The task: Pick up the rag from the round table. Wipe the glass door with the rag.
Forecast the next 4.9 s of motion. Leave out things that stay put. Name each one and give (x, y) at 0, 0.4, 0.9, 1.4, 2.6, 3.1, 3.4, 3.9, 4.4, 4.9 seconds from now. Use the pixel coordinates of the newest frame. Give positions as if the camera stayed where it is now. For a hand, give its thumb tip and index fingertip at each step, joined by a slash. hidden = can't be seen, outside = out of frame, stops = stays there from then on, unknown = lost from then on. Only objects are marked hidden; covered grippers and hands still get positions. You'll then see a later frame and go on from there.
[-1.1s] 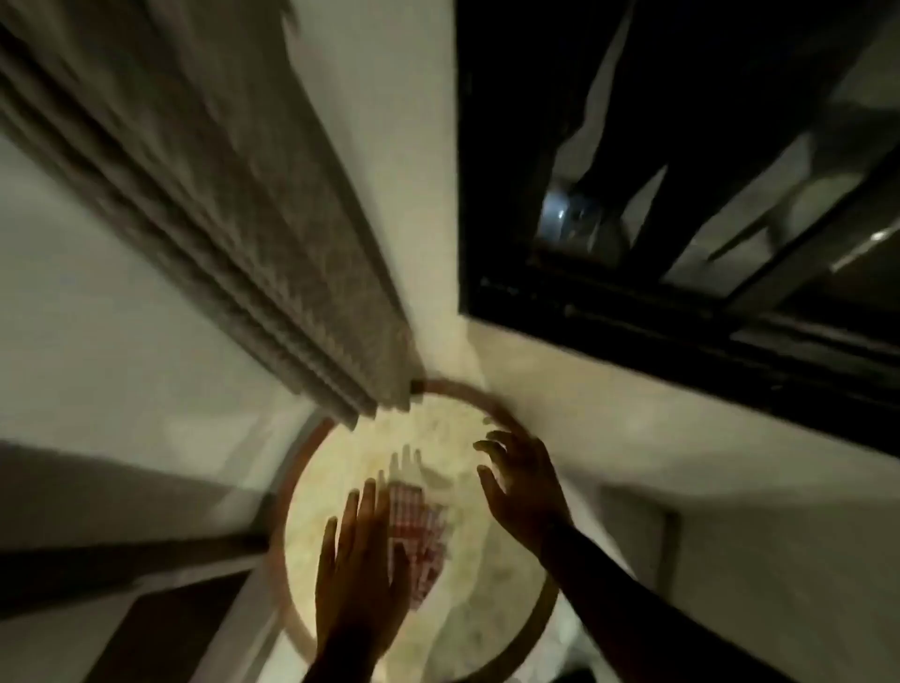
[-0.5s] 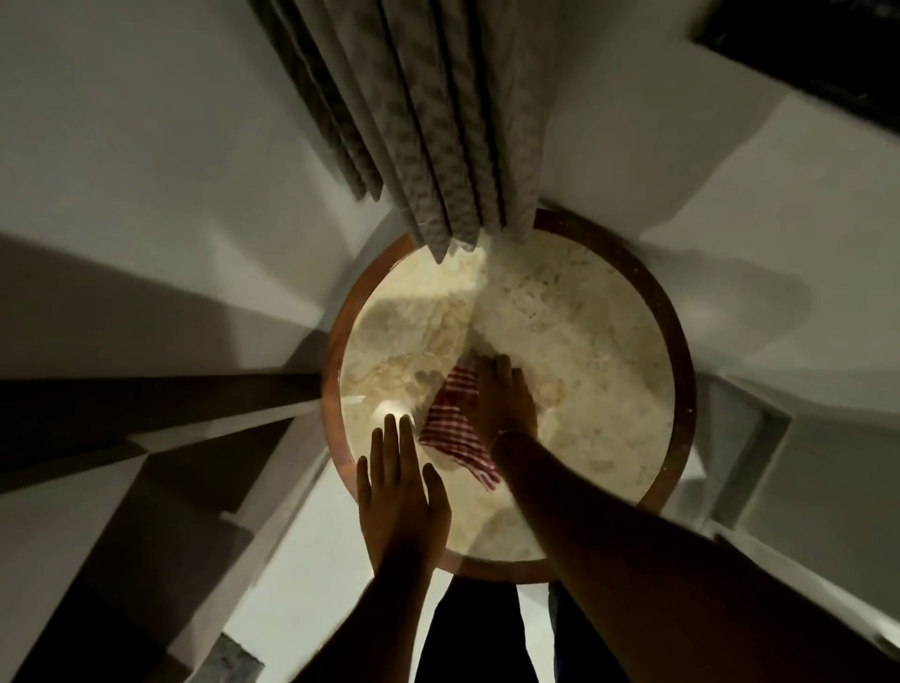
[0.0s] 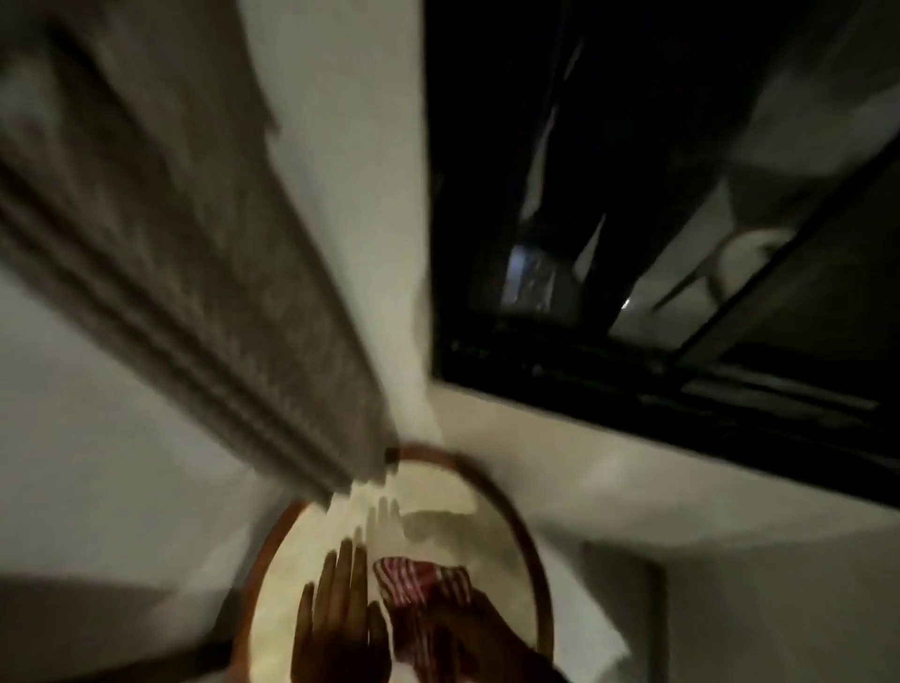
red and white striped rag: (502, 588) outside hidden hidden hidden hidden hidden hidden hidden hidden

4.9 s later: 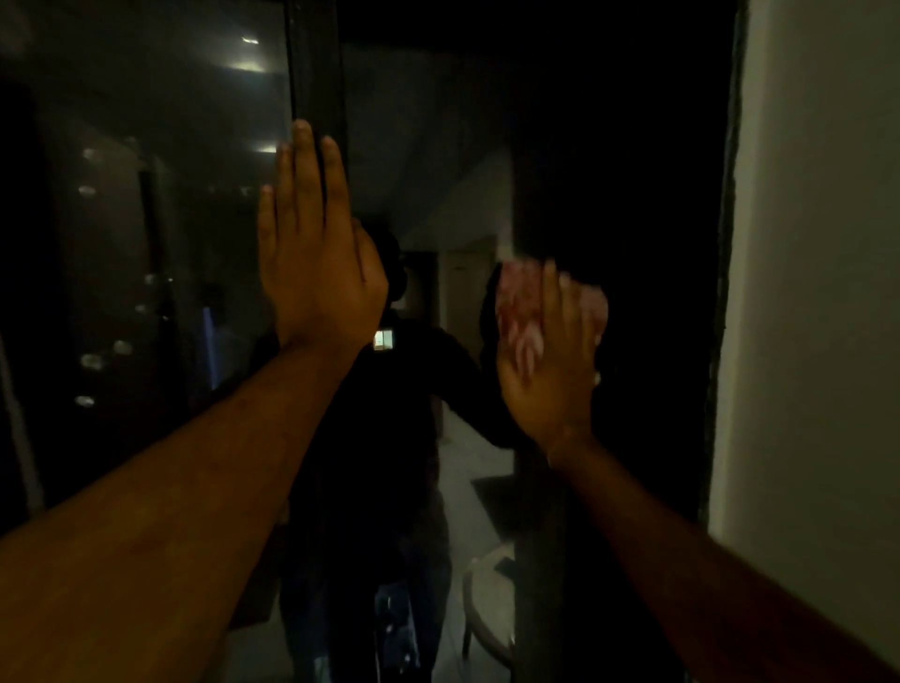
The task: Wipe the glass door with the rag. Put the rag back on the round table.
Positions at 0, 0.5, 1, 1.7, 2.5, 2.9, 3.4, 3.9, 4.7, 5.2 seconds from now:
red and white striped rag: (550, 313) (519, 487) (230, 211) (203, 77) (7, 274) (155, 18) (233, 613) (21, 166) (269, 621) outside
left hand: (349, 219)/(313, 131) (332, 274)/(324, 185) outside outside outside outside outside outside outside outside
right hand: (500, 345)/(543, 269) (485, 478)/(493, 450) (164, 252)/(165, 138) (136, 116)/outside outside (113, 83)/outside (234, 668)/(145, 624) outside (267, 679)/(210, 602) outside

